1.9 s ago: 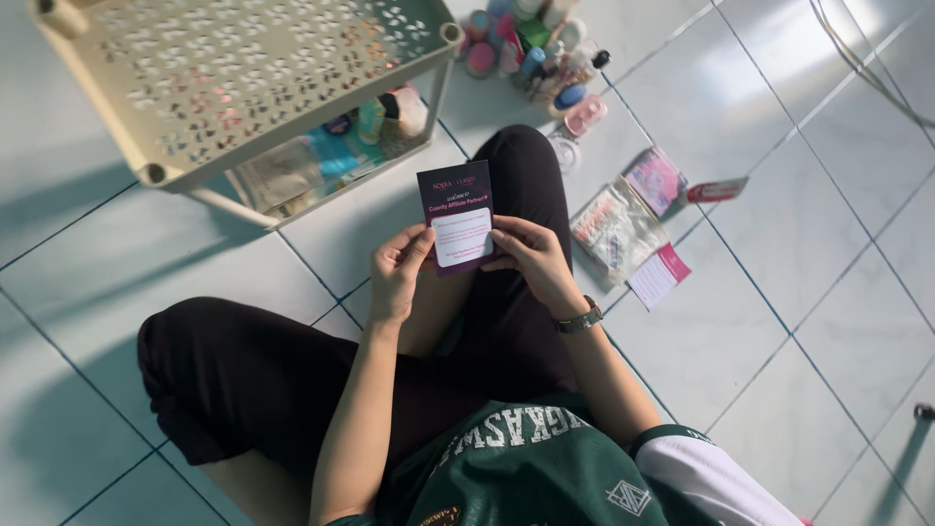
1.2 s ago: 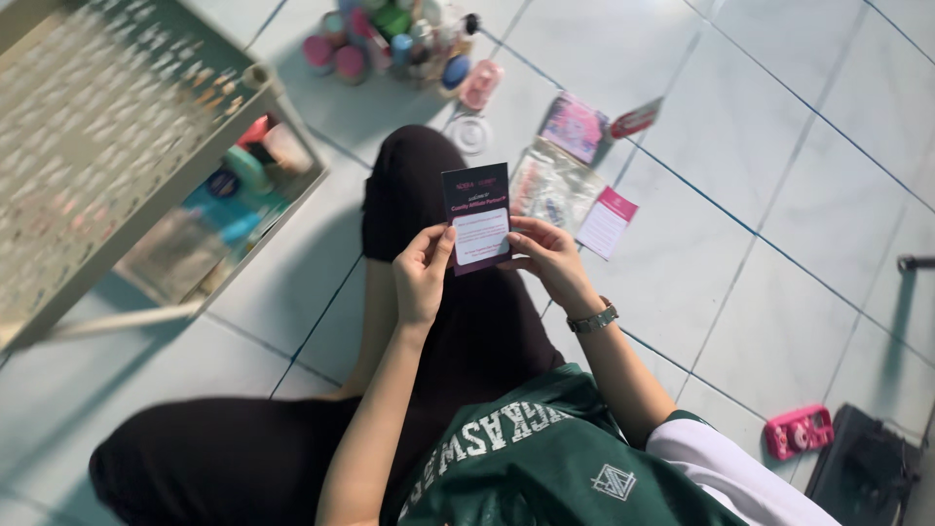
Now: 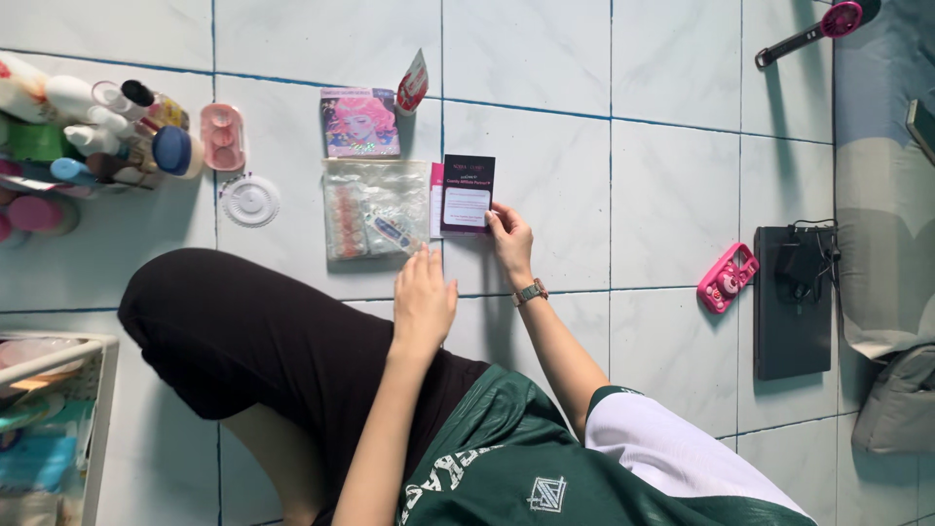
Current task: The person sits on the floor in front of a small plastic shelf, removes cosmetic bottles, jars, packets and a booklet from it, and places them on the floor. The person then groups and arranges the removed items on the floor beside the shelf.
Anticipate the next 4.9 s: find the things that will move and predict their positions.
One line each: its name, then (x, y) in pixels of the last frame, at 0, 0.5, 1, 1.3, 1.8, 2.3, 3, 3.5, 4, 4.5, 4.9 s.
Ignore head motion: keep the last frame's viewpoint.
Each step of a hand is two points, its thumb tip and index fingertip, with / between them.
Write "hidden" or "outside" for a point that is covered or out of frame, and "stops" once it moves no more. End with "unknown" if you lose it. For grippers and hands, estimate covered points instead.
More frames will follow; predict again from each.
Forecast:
left hand: (454, 280)/(435, 247) (469, 272)/(459, 232) (458, 271)/(448, 231) (457, 272)/(449, 233) (457, 275)/(450, 233) (456, 275)/(451, 233) (460, 275)/(458, 232) (407, 369)/(395, 330) (254, 395)/(225, 378) (151, 447)/(131, 438) (131, 452)/(108, 447)
right hand: (489, 213)/(488, 203) (480, 217)/(480, 207) (478, 220)/(479, 210) (477, 219)/(484, 202) (475, 221)/(472, 205) (477, 221)/(476, 209) (487, 211)/(486, 202) (500, 196)/(503, 182) (293, 290)/(277, 290) (170, 446)/(149, 443) (114, 444)/(71, 447)

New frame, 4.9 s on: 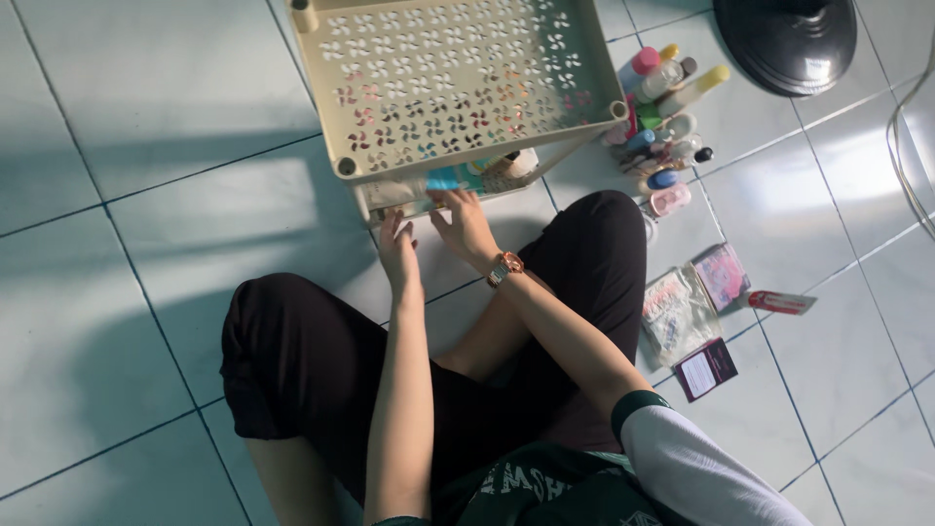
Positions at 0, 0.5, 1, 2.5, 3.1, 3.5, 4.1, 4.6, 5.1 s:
beige zip sachet with diamond logo: (392, 193) (392, 193) (399, 188) (511, 258) (500, 243) (497, 245) (500, 253) (569, 303) (669, 349)
left hand: (407, 221)/(394, 202) (402, 219)/(392, 204) (401, 218)/(399, 201) (491, 271)/(490, 268) (491, 270)/(485, 272) (495, 271)/(490, 272) (495, 278)/(491, 280) (558, 331)/(549, 327) (643, 353)/(632, 346)
right hand: (431, 212)/(426, 188) (421, 185)/(424, 169) (411, 174)/(422, 168) (540, 234)/(546, 206) (517, 271)/(513, 253) (514, 268)/(510, 251) (516, 279)/(514, 258) (575, 334)/(573, 319) (645, 371)/(649, 357)

